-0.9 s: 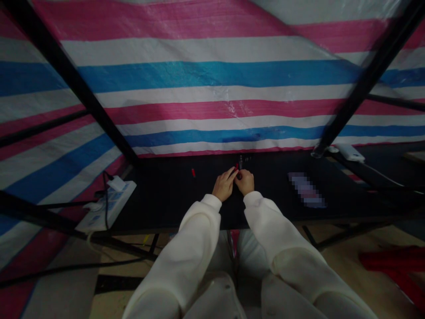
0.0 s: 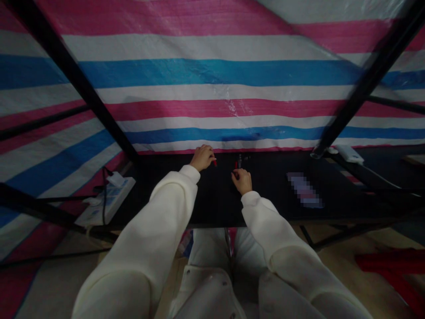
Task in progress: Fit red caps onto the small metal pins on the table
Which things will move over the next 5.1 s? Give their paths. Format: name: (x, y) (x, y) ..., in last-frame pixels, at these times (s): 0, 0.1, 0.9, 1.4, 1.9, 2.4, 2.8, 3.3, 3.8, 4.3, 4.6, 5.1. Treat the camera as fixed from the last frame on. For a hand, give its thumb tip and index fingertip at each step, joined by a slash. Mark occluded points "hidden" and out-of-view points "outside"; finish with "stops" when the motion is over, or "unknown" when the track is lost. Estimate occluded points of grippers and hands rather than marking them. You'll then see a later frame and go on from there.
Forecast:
red cap: (215, 163) (207, 165) (197, 170) stops
red cap: (236, 164) (236, 164) (236, 164) (236, 164) (236, 164) (236, 164) (233, 167) (230, 169) (218, 168) (220, 169) (220, 168) (228, 167)
left hand: (217, 159)/(214, 160) (210, 160)/(207, 160) (199, 165)/(197, 166) (198, 166)/(197, 166) (198, 166)/(197, 165) (228, 171)/(231, 161) (235, 169)/(237, 161) (230, 171)/(229, 169) (217, 172)/(216, 170) (218, 171)/(217, 170) (216, 171)/(216, 168) (227, 175)/(227, 163)

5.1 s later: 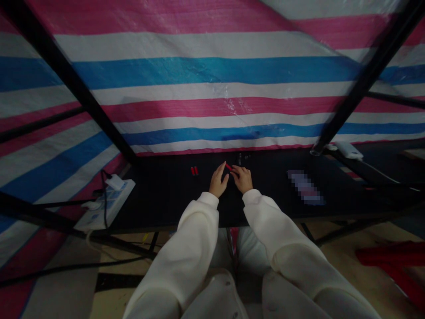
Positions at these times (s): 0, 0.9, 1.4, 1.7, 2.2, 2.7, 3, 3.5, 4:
red cap: (228, 167) (231, 168) (203, 169) (201, 171) stops
left hand: (228, 175)/(227, 163) (230, 166)/(230, 165) (202, 165)/(202, 164) (200, 167)/(200, 166) (200, 167)/(200, 166) (200, 167)/(200, 165) (216, 163)/(218, 160) (235, 166)/(238, 155) (234, 165)/(235, 163)
right hand: (233, 173)/(233, 166) (232, 172)/(232, 168) (233, 173)/(233, 168) (234, 173)/(233, 168) (234, 173)/(233, 168) (234, 173)/(233, 169) (237, 171)/(237, 168) (243, 169)/(242, 166) (239, 172)/(239, 167)

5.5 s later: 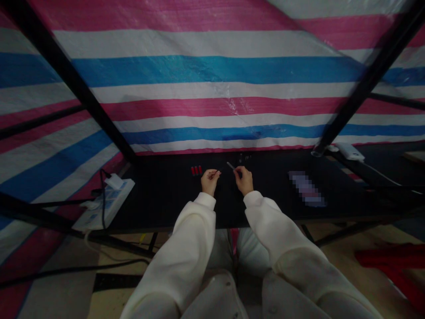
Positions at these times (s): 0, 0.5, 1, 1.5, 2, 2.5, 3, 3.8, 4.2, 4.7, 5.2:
black cap: (218, 174) (216, 172) (223, 170) (233, 164) (235, 165) (206, 170) stops
left hand: (220, 172)/(217, 171) (217, 171)/(215, 171) (225, 174)/(224, 166) (231, 163)/(230, 162) (233, 164)/(232, 163) (207, 168)/(206, 165) (207, 167)/(204, 166) (207, 166)/(208, 163) (230, 166)/(233, 158) (237, 163)/(238, 150) (235, 162)/(235, 160)
right hand: (236, 171)/(235, 170) (234, 174)/(232, 171) (234, 173)/(232, 169) (239, 171)/(237, 166) (240, 171)/(238, 165) (236, 173)/(235, 166) (236, 173)/(235, 167) (237, 173)/(235, 167) (245, 169)/(244, 165) (248, 167)/(248, 164) (243, 170)/(243, 167)

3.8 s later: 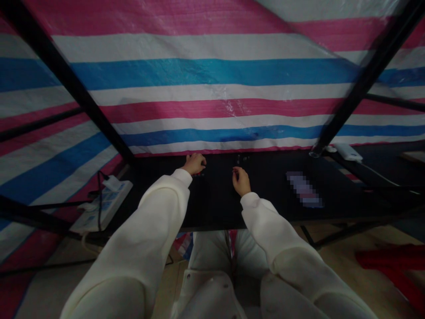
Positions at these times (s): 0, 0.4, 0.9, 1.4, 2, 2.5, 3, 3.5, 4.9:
black cap: hidden hidden hidden (231, 163) (217, 172) (217, 171) (216, 171) (217, 170) (225, 164)
left hand: (205, 167)/(206, 165) (227, 167)/(230, 160) (235, 164)/(236, 151) (233, 163)/(233, 162) (219, 173)/(216, 172) (218, 172)/(215, 172) (218, 172)/(216, 171) (217, 172)/(215, 171) (223, 162)/(222, 161)
right hand: (235, 174)/(233, 169) (242, 170)/(241, 167) (246, 168)/(246, 165) (241, 172)/(240, 169) (233, 170)/(235, 165) (233, 168)/(234, 163) (236, 170)/(235, 168) (235, 173)/(232, 169) (236, 172)/(236, 165)

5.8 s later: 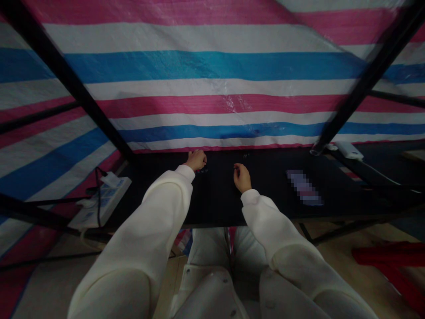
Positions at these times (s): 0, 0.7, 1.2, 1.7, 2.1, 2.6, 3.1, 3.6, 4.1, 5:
black cap: (206, 167) (206, 167) (206, 167) (206, 167) (206, 167) (214, 167) (223, 167) (224, 173) stops
left hand: (206, 164)/(206, 163) (211, 158)/(212, 156) (216, 172)/(217, 175) (214, 173)/(216, 176) (215, 173)/(217, 176) (213, 170)/(203, 159) (219, 168)/(219, 166) (223, 176)/(223, 173) (223, 175)/(222, 173) (220, 171)/(221, 180)
right hand: (236, 170)/(234, 165) (237, 171)/(235, 165) (234, 171)/(233, 170) (235, 172)/(233, 171) (235, 172)/(233, 171) (234, 172)/(233, 171) (234, 172)/(232, 171) (231, 172)/(231, 176) stops

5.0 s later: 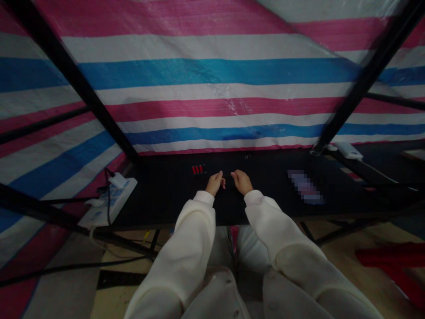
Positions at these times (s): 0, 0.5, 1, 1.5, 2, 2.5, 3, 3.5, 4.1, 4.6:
black cap: (224, 173) (221, 173) (225, 174) (224, 174) (223, 174) (237, 161) (238, 161) (240, 160) stops
left hand: (223, 171)/(224, 180) (220, 170)/(222, 178) (227, 177)/(226, 175) (224, 175)/(225, 173) (222, 174)/(222, 172) (224, 173)/(224, 174) (224, 173)/(224, 175) (222, 173)/(223, 174) (216, 172)/(207, 163) (214, 168)/(213, 167)
right hand: (233, 174)/(233, 178) (237, 171)/(236, 175) (233, 174)/(232, 175) (227, 179)/(227, 178) (225, 177)/(226, 176) (236, 161)/(238, 160) (238, 161)/(239, 159) (240, 164)/(240, 160) (232, 171)/(232, 168) (231, 173)/(230, 172)

